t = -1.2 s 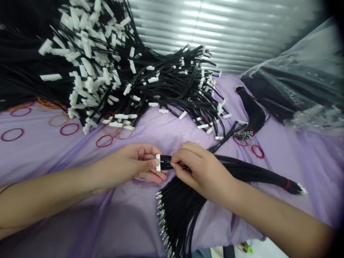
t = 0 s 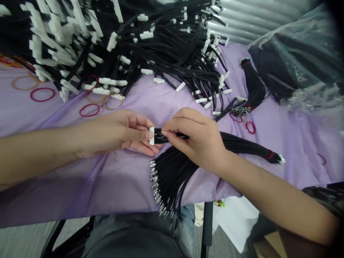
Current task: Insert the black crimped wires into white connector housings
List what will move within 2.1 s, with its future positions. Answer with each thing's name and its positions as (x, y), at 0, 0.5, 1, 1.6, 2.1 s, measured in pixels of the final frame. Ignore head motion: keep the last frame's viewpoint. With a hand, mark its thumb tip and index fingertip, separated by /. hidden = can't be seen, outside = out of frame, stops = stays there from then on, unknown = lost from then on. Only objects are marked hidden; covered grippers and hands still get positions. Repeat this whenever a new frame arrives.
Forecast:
white connector housing with black wires: (152, 135) (152, 127) (152, 126) (152, 130) (152, 131)
black crimped wire: hidden hidden (164, 147) (165, 129) (163, 128)
left hand: (159, 139)/(160, 140) (157, 128)/(159, 130) (157, 126)/(157, 128) (160, 132)/(161, 134) (160, 133)/(162, 136)
right hand: (167, 132)/(164, 135) (170, 138)/(168, 141) (170, 143)/(169, 149) (172, 132)/(173, 137) (170, 130)/(169, 135)

